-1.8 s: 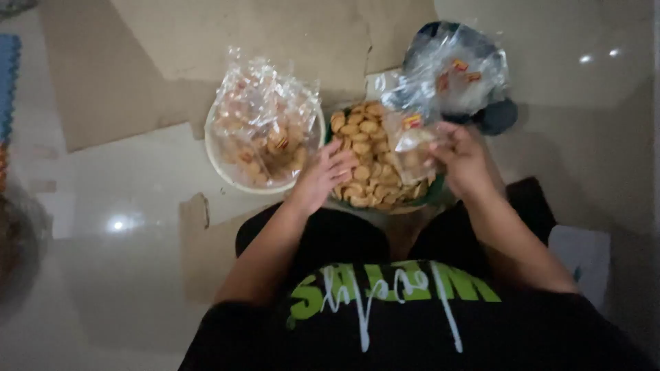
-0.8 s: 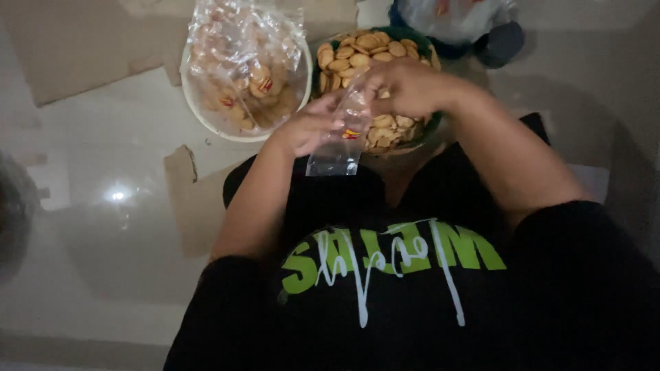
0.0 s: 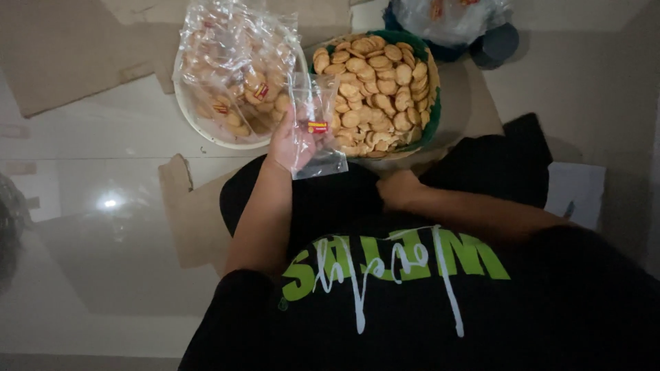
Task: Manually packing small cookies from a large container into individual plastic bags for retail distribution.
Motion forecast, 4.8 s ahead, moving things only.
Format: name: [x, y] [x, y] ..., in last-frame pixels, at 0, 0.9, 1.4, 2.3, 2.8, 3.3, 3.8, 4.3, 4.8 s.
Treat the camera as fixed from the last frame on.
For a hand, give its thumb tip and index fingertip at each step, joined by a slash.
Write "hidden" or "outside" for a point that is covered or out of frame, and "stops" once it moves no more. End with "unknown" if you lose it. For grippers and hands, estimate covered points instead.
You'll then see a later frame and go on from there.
clear plastic bag with red and yellow label: [316, 126] [304, 128] [305, 128] [321, 134] [334, 148] [341, 152] [344, 104] [333, 106] [339, 108]
round golden cookie: hidden hidden hidden [369, 93] [362, 96] [349, 132] [350, 90] [345, 92] [337, 105]
left hand: [284, 107]/[307, 107] [271, 109]/[300, 108] [269, 101]/[302, 105] [296, 107]/[324, 107] [321, 115]/[351, 121] [328, 112]/[352, 132] [308, 112]/[316, 99] [326, 125]/[314, 106] [333, 127]/[320, 108]
right hand: [388, 194]/[394, 194] [391, 199]/[389, 191] [367, 170]/[376, 167] [379, 91]/[379, 84] [368, 96]/[378, 83] [361, 130]/[356, 112] [373, 89]/[377, 73] [369, 97]/[377, 75] [358, 115]/[359, 105]

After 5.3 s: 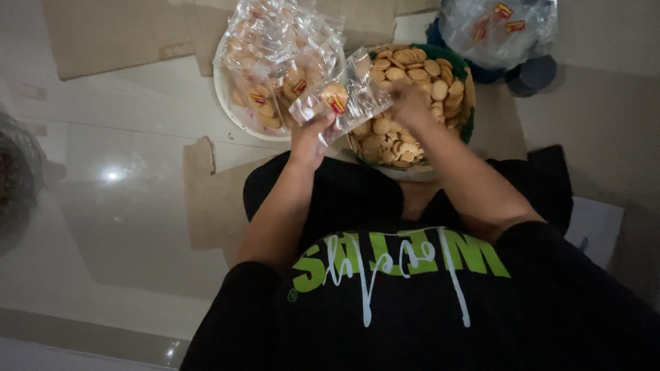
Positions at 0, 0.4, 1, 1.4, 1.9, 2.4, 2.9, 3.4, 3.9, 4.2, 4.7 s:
clear plastic bag with red and yellow label: [341, 100] [345, 105] [345, 109] [350, 113] [353, 116] [354, 122] [358, 122] [368, 122] [371, 131] [377, 133] [382, 137]
round golden cookie: [334, 96] [341, 101] [340, 105] [346, 107] [349, 110] [352, 114] [357, 116] [365, 113] [365, 126] [370, 128] [369, 144]
round golden cookie: hidden hidden hidden [405, 93] [409, 95] [384, 122] [372, 130] [384, 123] [382, 129] [390, 130] [387, 151]
left hand: [331, 113]/[321, 108] [338, 118]/[329, 117] [340, 122]/[330, 120] [343, 126]/[332, 120] [348, 124]/[336, 116] [347, 128]/[333, 110] [352, 129]/[341, 114] [293, 96]/[347, 107] [384, 119]/[387, 111] [397, 120]/[396, 112] [388, 139]/[383, 131]
right hand: [383, 106]/[386, 97] [356, 130]/[362, 130] [428, 94]/[427, 89] [411, 95]/[424, 83] [417, 95]/[421, 84] [391, 115]/[393, 111] [379, 131]/[381, 117] [400, 118]/[400, 109] [392, 106]/[392, 104] [399, 104]/[400, 106] [397, 106]/[399, 104]

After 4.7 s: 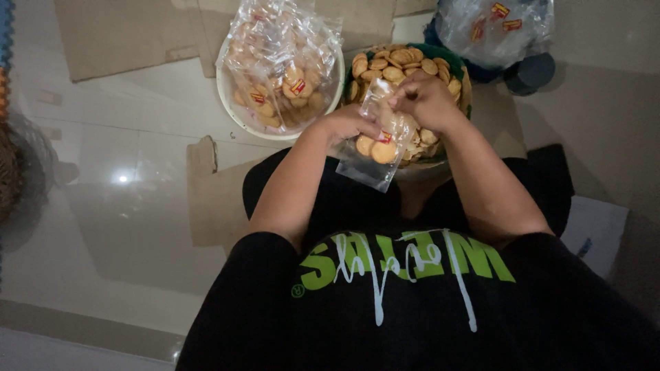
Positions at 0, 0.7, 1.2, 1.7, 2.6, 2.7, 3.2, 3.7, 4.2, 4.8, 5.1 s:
clear plastic bag with red and yellow label: [378, 137] [390, 101] [372, 80] [367, 94] [352, 98] [351, 97] [353, 99] [355, 104] [356, 106] [361, 111] [364, 120]
round golden cookie: [366, 144] [361, 130] [335, 91] [331, 104] [313, 108] [314, 108] [315, 107] [316, 108] [318, 109] [325, 111] [333, 114]
round golden cookie: [384, 151] [380, 136] [347, 106] [341, 119] [323, 123] [323, 124] [324, 124] [326, 125] [327, 126] [332, 128] [338, 133]
round golden cookie: hidden hidden hidden hidden hidden hidden hidden hidden [415, 85] [405, 101] [387, 118]
left hand: [385, 139]/[380, 131] [372, 126]/[375, 114] [332, 104]/[340, 94] [326, 108]/[334, 105] [312, 106]/[319, 110] [312, 106]/[319, 109] [314, 105]/[321, 109] [317, 109]/[322, 113] [319, 110]/[324, 113] [326, 111]/[330, 113] [338, 116]/[341, 109]
right hand: [394, 106]/[396, 104] [413, 61]/[418, 64] [414, 61]/[409, 56] [365, 142]/[365, 138] [389, 125]/[396, 112] [388, 131]/[401, 118] [394, 118]/[404, 109] [410, 107]/[410, 95] [421, 89]/[434, 76] [411, 98]/[419, 87] [386, 128]/[387, 104]

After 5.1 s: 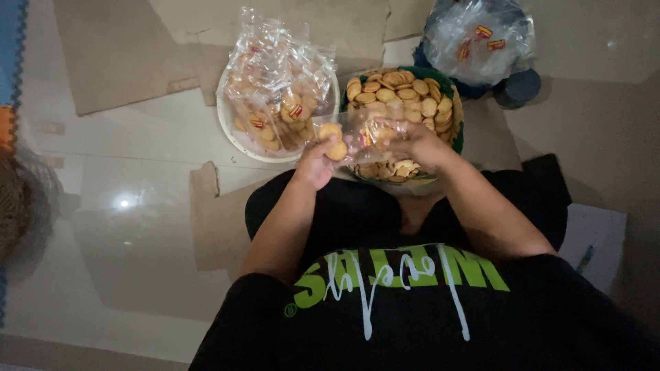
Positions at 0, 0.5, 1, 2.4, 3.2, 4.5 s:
clear plastic bag with red and yellow label: [361, 137] [363, 140] [361, 140] [356, 129] [351, 120] [355, 126]
round golden cookie: [330, 133] [332, 140] [332, 139] [325, 138] [315, 135] [316, 134]
round golden cookie: [383, 135] [372, 139] [360, 142] [343, 128] [331, 125] [336, 128]
right hand: [382, 144]/[382, 121] [387, 151]/[385, 126] [376, 155]/[377, 142] [381, 135]/[378, 127] [368, 161]/[372, 164] [427, 105]/[438, 90]

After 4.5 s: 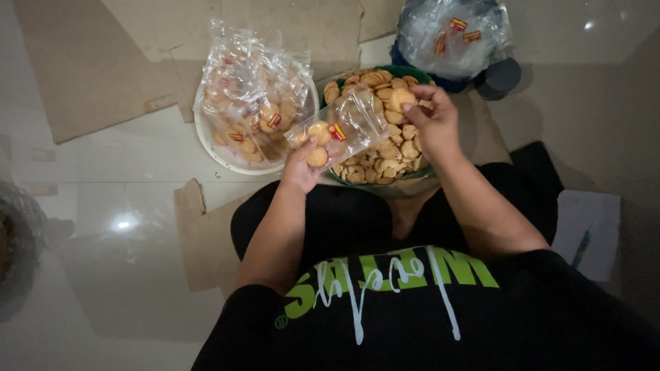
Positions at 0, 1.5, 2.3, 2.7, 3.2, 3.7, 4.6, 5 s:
clear plastic bag with red and yellow label: [338, 130] [345, 142] [345, 142] [349, 144] [348, 142] [337, 127] [339, 132] [339, 135]
round golden cookie: [301, 140] [311, 143] [315, 143] [320, 144] [317, 142] [302, 137] [304, 142] [303, 144]
round golden cookie: [317, 157] [323, 161] [325, 161] [329, 164] [328, 162] [317, 155] [317, 161] [316, 162]
round golden cookie: [320, 133] [330, 137] [335, 137] [338, 137] [336, 136] [318, 128] [320, 133] [320, 135]
round golden cookie: [402, 100] [366, 139] [344, 152] [346, 154] [343, 152] [330, 143] [331, 148] [331, 151]
left hand: [312, 136]/[316, 135] [328, 142]/[326, 144] [331, 141]/[329, 142] [337, 149]/[333, 145] [336, 149]/[330, 140] [322, 139]/[317, 134] stops
right hand: [406, 104]/[415, 89] [367, 148]/[364, 135] [373, 153]/[364, 142] [376, 159]/[363, 148] [384, 157]/[361, 139] [407, 123]/[414, 127] [415, 128]/[420, 126] [414, 113]/[415, 105]

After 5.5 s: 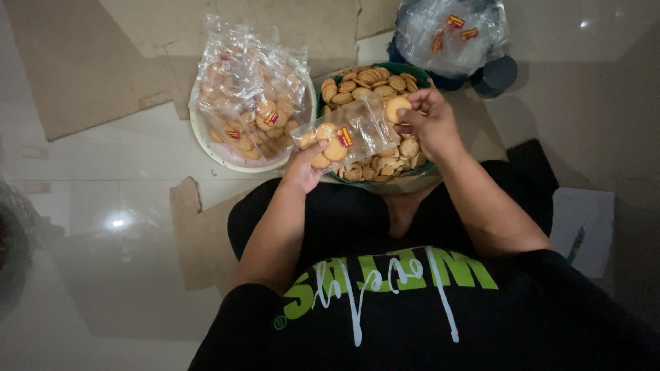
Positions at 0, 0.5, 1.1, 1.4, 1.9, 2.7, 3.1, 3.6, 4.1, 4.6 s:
clear plastic bag with red and yellow label: [344, 135] [348, 137] [350, 142] [352, 145] [354, 142] [353, 137] [338, 120] stops
round golden cookie: [307, 140] [311, 141] [315, 142] [319, 143] [321, 145] [317, 141] [302, 135] stops
round golden cookie: [327, 133] [330, 134] [334, 135] [338, 138] [339, 138] [335, 134] [317, 126] stops
round golden cookie: [335, 149] [337, 152] [342, 153] [345, 156] [348, 157] [345, 152] [332, 141] stops
round golden cookie: [398, 110] [385, 128] [374, 130] [361, 135] [357, 136] [352, 131] [332, 117] stops
left hand: [326, 143]/[320, 135] [329, 146]/[323, 138] [334, 147]/[328, 140] [338, 151]/[333, 144] [342, 151]/[336, 144] [339, 148]/[331, 137] [324, 136]/[318, 133] stops
right hand: [399, 109]/[411, 96] [395, 127]/[396, 113] [386, 145]/[384, 129] [376, 152]/[372, 134] [374, 148]/[374, 133] [378, 139]/[372, 118] [405, 104]/[405, 95] [358, 162]/[360, 156] [335, 166]/[340, 166] [338, 170]/[344, 164]

